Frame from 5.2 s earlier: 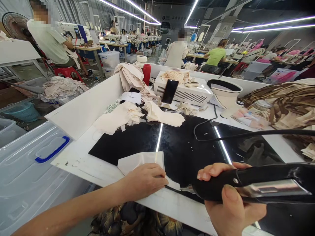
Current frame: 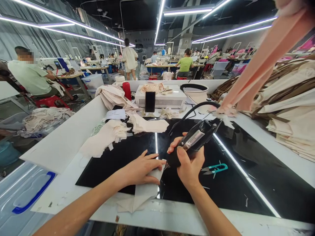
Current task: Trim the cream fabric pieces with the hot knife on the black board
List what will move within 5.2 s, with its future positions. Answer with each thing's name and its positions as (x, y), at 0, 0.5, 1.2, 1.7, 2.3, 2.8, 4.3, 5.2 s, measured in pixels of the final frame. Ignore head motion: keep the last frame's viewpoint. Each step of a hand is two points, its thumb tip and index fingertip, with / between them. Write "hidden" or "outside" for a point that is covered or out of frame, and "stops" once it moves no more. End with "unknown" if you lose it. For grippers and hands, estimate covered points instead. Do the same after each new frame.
black hot knife: (191, 142) (190, 142) (190, 148) (188, 153) (191, 151) (193, 153) (207, 166) (200, 165)
left hand: (159, 187)/(165, 173) (159, 187)/(164, 173) (159, 188)/(163, 173) (159, 189)/(166, 171) (159, 190)/(163, 173) (158, 187)/(161, 170) (147, 166)/(152, 168) (145, 170)/(150, 171)
right hand: (176, 146)/(184, 137) (174, 146)/(182, 139) (173, 153)/(181, 143) (171, 158)/(179, 146) (175, 155)/(183, 143) (176, 155)/(184, 144) (186, 172)/(190, 156) (184, 170)/(190, 154)

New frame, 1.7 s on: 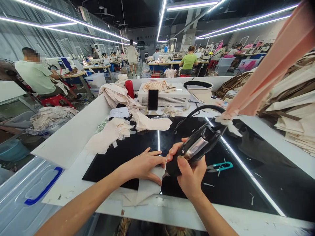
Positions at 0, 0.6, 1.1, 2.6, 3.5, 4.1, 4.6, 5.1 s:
black hot knife: (193, 149) (197, 148) (198, 149) (213, 163) (205, 161) (178, 133) (177, 134) (181, 138)
cream fabric piece: (149, 184) (150, 183) (150, 183) (151, 178) (149, 181) stops
left hand: (162, 186)/(170, 168) (163, 186)/(166, 170) (162, 184)/(165, 167) (151, 163)/(156, 165) (148, 166)/(154, 168) stops
right hand: (176, 154)/(183, 143) (180, 152)/(188, 140) (181, 152)/(189, 141) (192, 168)/(196, 152) (190, 166)/(195, 151) (163, 136)/(172, 129) (162, 137)/(171, 129) (165, 140)/(173, 132)

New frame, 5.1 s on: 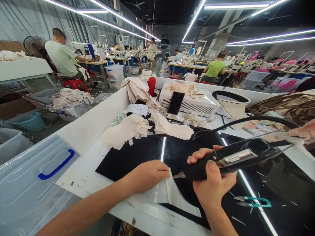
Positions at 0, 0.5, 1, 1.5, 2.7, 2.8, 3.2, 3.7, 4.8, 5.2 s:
black hot knife: (229, 161) (244, 164) (245, 170) (234, 165) (256, 180) (273, 190) (286, 212) (294, 217) (277, 216) (272, 210)
cream fabric piece: (163, 191) (164, 191) (162, 193) (161, 193) (161, 193) (161, 192) (152, 186) (153, 188) (153, 190) (151, 191)
left hand: (165, 175)/(171, 178) (165, 175)/(171, 177) (166, 183)/(171, 186) (171, 186)/(171, 188) (171, 186)/(171, 187) (171, 186)/(172, 187) (176, 197)/(176, 200) (175, 202)/(174, 204) (174, 205)/(175, 206) (170, 208)/(173, 207)
right hand: (204, 156)/(215, 148) (214, 160)/(224, 152) (217, 165)/(228, 156) (206, 163)/(218, 154) (222, 174)/(233, 163) (234, 181)/(243, 168) (247, 202)/(256, 186) (247, 204)/(259, 188) (237, 212)/(241, 187) (235, 207)/(239, 183)

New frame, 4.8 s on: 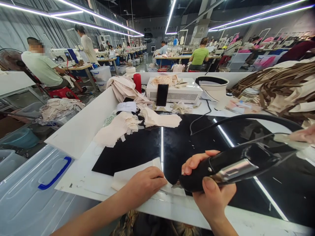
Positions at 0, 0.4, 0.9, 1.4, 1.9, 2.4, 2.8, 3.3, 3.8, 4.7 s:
black hot knife: (230, 168) (226, 165) (227, 168) (222, 162) (208, 155) (215, 159) (221, 164) (236, 155) (263, 135) (264, 129)
cream fabric piece: (147, 177) (146, 178) (145, 179) (145, 179) (145, 180) (145, 179) (145, 179) (155, 178) (158, 178) (158, 181)
left hand: (166, 185)/(168, 187) (163, 188)/(167, 188) (163, 188)/(167, 187) (161, 188)/(167, 189) (161, 187)/(167, 188) (161, 188)/(166, 188) (161, 188)/(167, 188) (152, 166)/(155, 162) (157, 164)/(156, 166) (166, 165)/(161, 156)
right hand: (203, 174)/(208, 154) (202, 170)/(206, 151) (201, 175)/(203, 154) (199, 168)/(202, 150) (188, 160)/(194, 147) (193, 165)/(199, 150) (197, 168)/(203, 152) (207, 156)/(216, 143) (232, 156)/(252, 143) (174, 184)/(176, 190)

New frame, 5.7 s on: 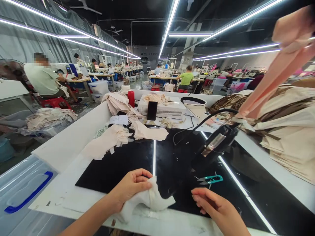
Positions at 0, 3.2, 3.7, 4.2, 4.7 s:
cream fabric piece: (147, 198) (140, 220) (140, 221) (142, 217) (142, 219)
teal thread snips: (210, 180) hidden hidden (169, 206) (160, 204)
left hand: (155, 185)/(152, 179) (157, 208)/(154, 207) (154, 209)/(153, 211) (157, 201)/(153, 205) (153, 190)/(151, 197)

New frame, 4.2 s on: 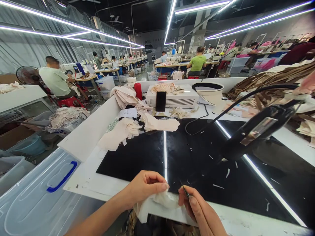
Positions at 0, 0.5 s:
teal thread snips: (186, 193) (175, 190)
left hand: (172, 188)/(168, 191) (168, 178)/(165, 184)
right hand: (188, 194)/(176, 194) (175, 193)/(168, 190)

